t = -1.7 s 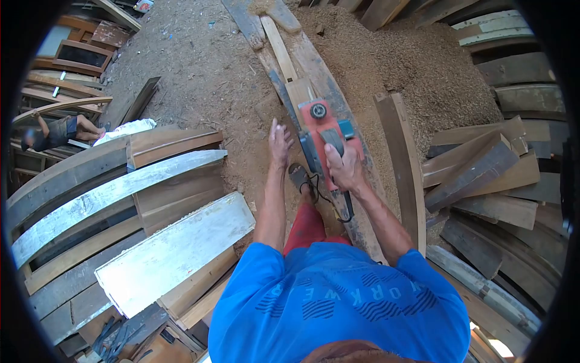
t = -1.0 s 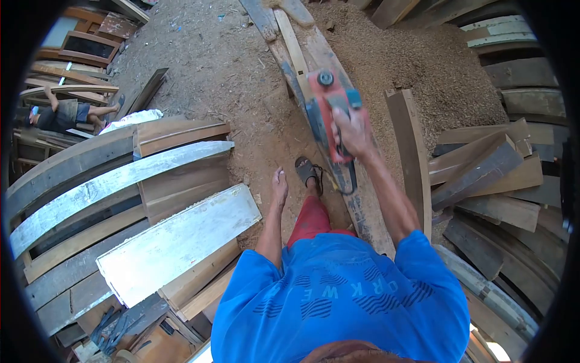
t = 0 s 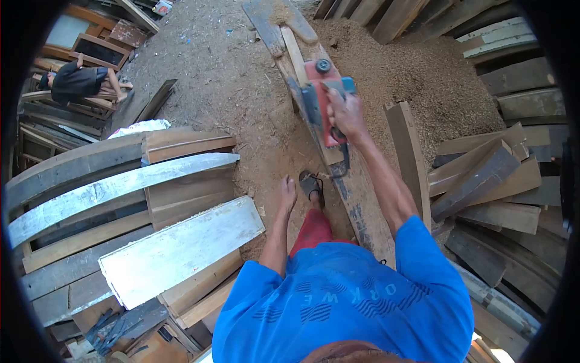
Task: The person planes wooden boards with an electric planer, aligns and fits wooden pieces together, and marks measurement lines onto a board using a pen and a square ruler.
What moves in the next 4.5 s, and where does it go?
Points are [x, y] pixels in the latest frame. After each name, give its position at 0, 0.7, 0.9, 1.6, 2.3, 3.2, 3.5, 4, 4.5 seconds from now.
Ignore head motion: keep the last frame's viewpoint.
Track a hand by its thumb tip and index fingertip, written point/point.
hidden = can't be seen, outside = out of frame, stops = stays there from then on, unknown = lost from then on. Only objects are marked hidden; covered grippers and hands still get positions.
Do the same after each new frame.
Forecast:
red electric planer: [326, 100] [366, 178] [363, 171] [362, 167] [357, 163] stops
short wooden board: [322, 141] [306, 137] [278, 134] [267, 208] [335, 320] [382, 361] outside outside [418, 362]
left hand: [292, 179]/[287, 174] [312, 148]/[301, 136] [275, 141]/[289, 146] [270, 203]/[294, 200] [313, 289]/[327, 275] [391, 348]/[398, 344] [410, 342]/[412, 336] [416, 349]/[419, 344] [422, 331]/[426, 327]
right hand: [331, 91]/[327, 104] [371, 183]/[368, 186] [363, 176]/[362, 182] [366, 187]/[376, 177] [341, 303]/[347, 278] [382, 355]/[382, 342] outside outside [407, 362]/[412, 361]

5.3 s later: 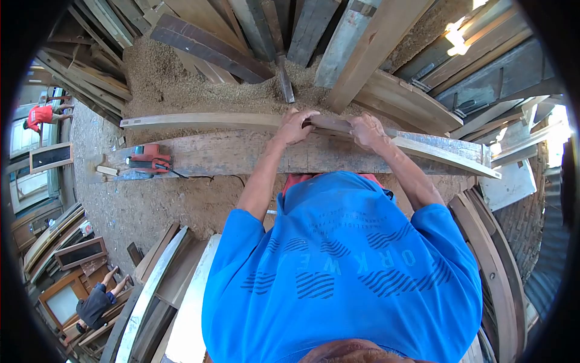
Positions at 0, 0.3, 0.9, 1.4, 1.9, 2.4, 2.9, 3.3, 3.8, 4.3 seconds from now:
short wooden board: [343, 126] [344, 127] [345, 129] [352, 131] [354, 129] [361, 121] [342, 124] [316, 139] [284, 157] [272, 157]
long wooden plank with mortise slots: [322, 128] [326, 128] [317, 127] [336, 122] [340, 121] [335, 129] [278, 122] stops
left hand: [311, 128]/[315, 115] [315, 129]/[316, 119] [283, 131]/[289, 117] [317, 133]/[325, 122] [316, 129]/[322, 120] [297, 137]/[299, 113] [267, 126]/[243, 107] [182, 147]/[162, 160] [137, 156]/[126, 162] [251, 149]/[257, 146]
right hand: [353, 134]/[352, 126] [352, 135]/[351, 126] [363, 136]/[363, 129] [374, 139]/[370, 132] [376, 134]/[374, 124] [383, 130]/[384, 120] [349, 125]/[357, 116] [322, 139]/[326, 127] [292, 158]/[298, 147] [281, 170]/[283, 142]

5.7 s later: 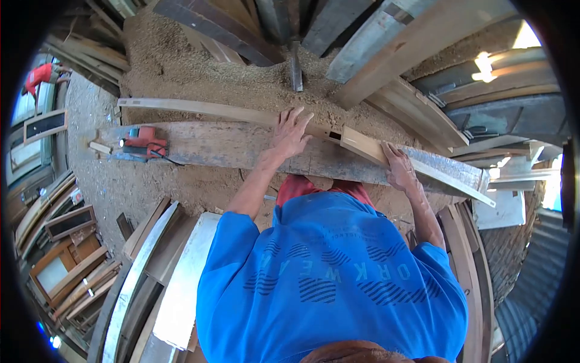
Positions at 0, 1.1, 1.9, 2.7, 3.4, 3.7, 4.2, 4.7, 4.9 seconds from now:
short wooden board: [367, 146] [366, 144] [378, 151] [368, 153] [370, 149] [361, 144] stops
long wooden plank with mortise slots: [335, 136] [339, 139] [344, 132] [344, 132] [341, 135] [331, 134] [341, 138] [347, 142] [354, 144]
left hand: [308, 138]/[310, 114] [326, 141]/[333, 127] [323, 153]/[314, 138] [340, 144]/[339, 146] [325, 146]/[316, 131] [319, 141]/[315, 126] [330, 142]/[331, 127] [331, 141]/[335, 129] [333, 138]/[333, 127]
right hand: [390, 170]/[385, 140] [388, 158]/[388, 140] [411, 164]/[414, 148] [399, 173]/[397, 159] [383, 162]/[387, 155] [373, 154]/[376, 149] [375, 154]/[375, 148] [374, 155]/[374, 147] [378, 149]/[383, 142]

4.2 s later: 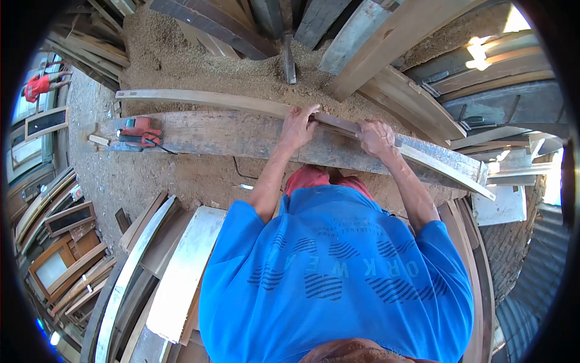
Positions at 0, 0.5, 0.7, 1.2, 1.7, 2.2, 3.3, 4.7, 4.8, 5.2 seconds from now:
short wooden board: [349, 126] [350, 126] [349, 123] [351, 131] [348, 140] [357, 158] [344, 127] [364, 121] [371, 110] [375, 129]
left hand: [316, 125]/[317, 110] [317, 124]/[320, 112] [318, 120]/[318, 109] [319, 120]/[316, 113] [314, 122]/[318, 123] [331, 148]/[334, 141] [318, 117]/[317, 112] [308, 112]/[315, 108] [310, 110]/[315, 106] [320, 109]/[318, 96]
right hand: [362, 136]/[362, 130] [361, 138]/[361, 129] [364, 130]/[370, 124] [366, 138]/[372, 125] [366, 167]/[367, 130] [365, 174]/[369, 149] [360, 133]/[355, 125] [351, 121]/[351, 118] [370, 114]/[371, 108] [372, 129]/[369, 119]

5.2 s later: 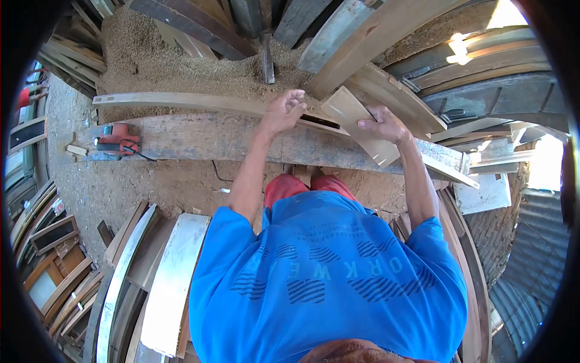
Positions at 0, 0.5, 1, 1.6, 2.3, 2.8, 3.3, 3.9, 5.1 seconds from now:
short wooden board: [361, 126] [335, 117] [334, 121] [336, 123] [336, 123] [339, 122] [365, 106] [348, 142] [337, 122]
left hand: [305, 107]/[301, 94] [287, 117]/[285, 109] [287, 119]/[286, 108] [294, 120]/[299, 110] [304, 111]/[303, 112] [302, 108]/[300, 103] [301, 107]/[297, 89] [322, 131]/[317, 125] [320, 128]/[312, 129]
right hand: [358, 126]/[355, 116] [338, 125]/[339, 117] [331, 128]/[332, 121] [336, 129]/[331, 118] [346, 128]/[343, 123] [339, 125]/[338, 124] [354, 100]/[363, 90] [337, 149]/[342, 136] [333, 130]/[334, 117]

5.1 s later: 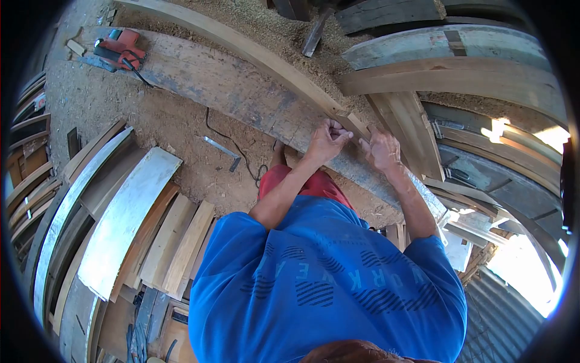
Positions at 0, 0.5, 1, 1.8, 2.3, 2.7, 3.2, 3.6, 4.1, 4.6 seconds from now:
short wooden board: [362, 132] [361, 134] [357, 155] [347, 153] [325, 141] [334, 149] [334, 149] [334, 149] [334, 149] hidden
long wooden plank with mortise slots: [344, 117] [344, 117] [344, 117] [344, 117] [350, 124] [343, 119] [377, 145] [403, 180] [415, 187] [443, 177]
left hand: [349, 133]/[340, 129] [349, 133]/[339, 129] [343, 141]/[342, 133] [333, 132]/[330, 134] [334, 133]/[349, 111] [337, 126]/[349, 114] [384, 177]/[406, 166] [412, 208]/[430, 206] [412, 204]/[422, 198] [411, 193]/[417, 188]
right hand: [363, 143]/[369, 131] [363, 142]/[370, 134] [356, 168]/[363, 146] [360, 189]/[378, 155] [344, 169]/[354, 147] [352, 198]/[362, 196] [328, 229]/[321, 231] [341, 243]/[335, 243] [353, 230]/[352, 230] [348, 218]/[348, 219]

